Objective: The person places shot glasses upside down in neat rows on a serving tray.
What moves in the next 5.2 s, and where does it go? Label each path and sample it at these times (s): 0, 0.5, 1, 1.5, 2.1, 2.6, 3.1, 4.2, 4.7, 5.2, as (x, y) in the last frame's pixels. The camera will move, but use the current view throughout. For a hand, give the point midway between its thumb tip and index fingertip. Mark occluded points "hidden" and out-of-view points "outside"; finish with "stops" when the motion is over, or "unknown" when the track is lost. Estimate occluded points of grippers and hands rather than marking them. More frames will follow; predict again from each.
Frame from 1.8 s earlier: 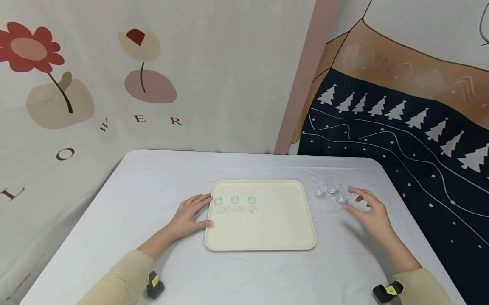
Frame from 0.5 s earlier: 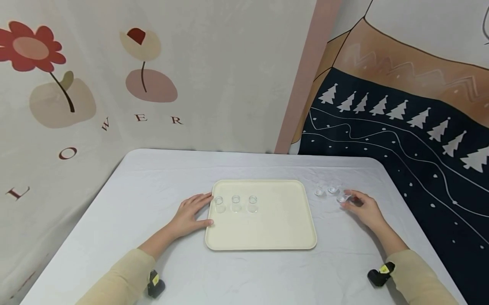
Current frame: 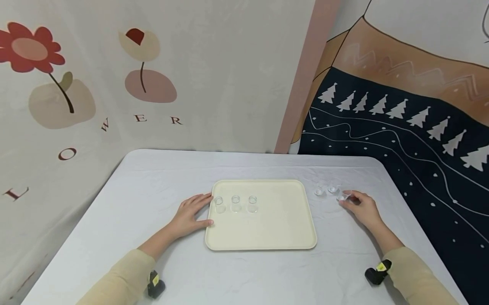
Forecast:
clear shot glass: (344, 196) (346, 195) (347, 195) (338, 194) (327, 194) (317, 192) (299, 195) (271, 201) stops
right hand: (337, 197) (339, 197) (339, 198) (331, 199) (323, 196) (314, 193) (297, 193) (263, 197) (259, 200) (265, 199)

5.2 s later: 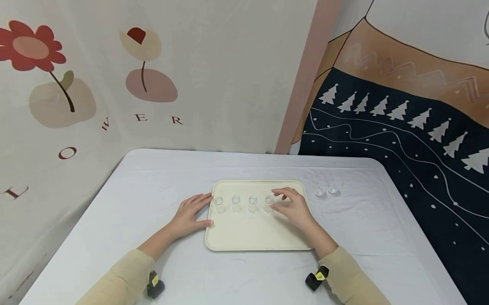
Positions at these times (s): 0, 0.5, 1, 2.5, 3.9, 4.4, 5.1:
right hand: (265, 199) (286, 195) (313, 190) (331, 185) (331, 191) (331, 195) (323, 194)

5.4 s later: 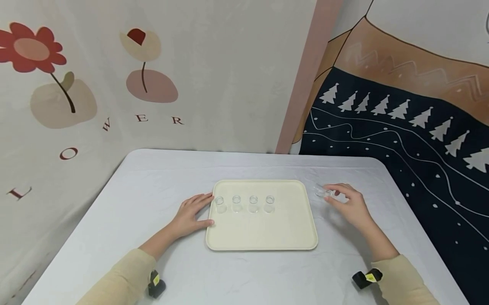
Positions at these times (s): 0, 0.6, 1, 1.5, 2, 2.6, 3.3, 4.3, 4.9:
clear shot glass: (322, 191) (308, 194) (298, 199) (291, 203) stops
right hand: (319, 192) (306, 195) (295, 196) (285, 197) (282, 201) (284, 200) (310, 187) (318, 186) (316, 191)

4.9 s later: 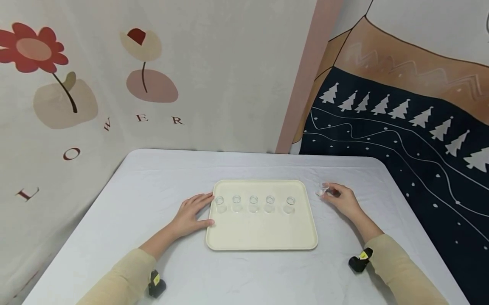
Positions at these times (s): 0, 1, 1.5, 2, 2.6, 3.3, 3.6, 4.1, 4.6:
clear shot glass: (323, 189) (325, 192) (318, 197) (318, 197) (312, 199) (305, 203) stops
right hand: (316, 190) (320, 194) (318, 194) (315, 191) (307, 193) (299, 198) stops

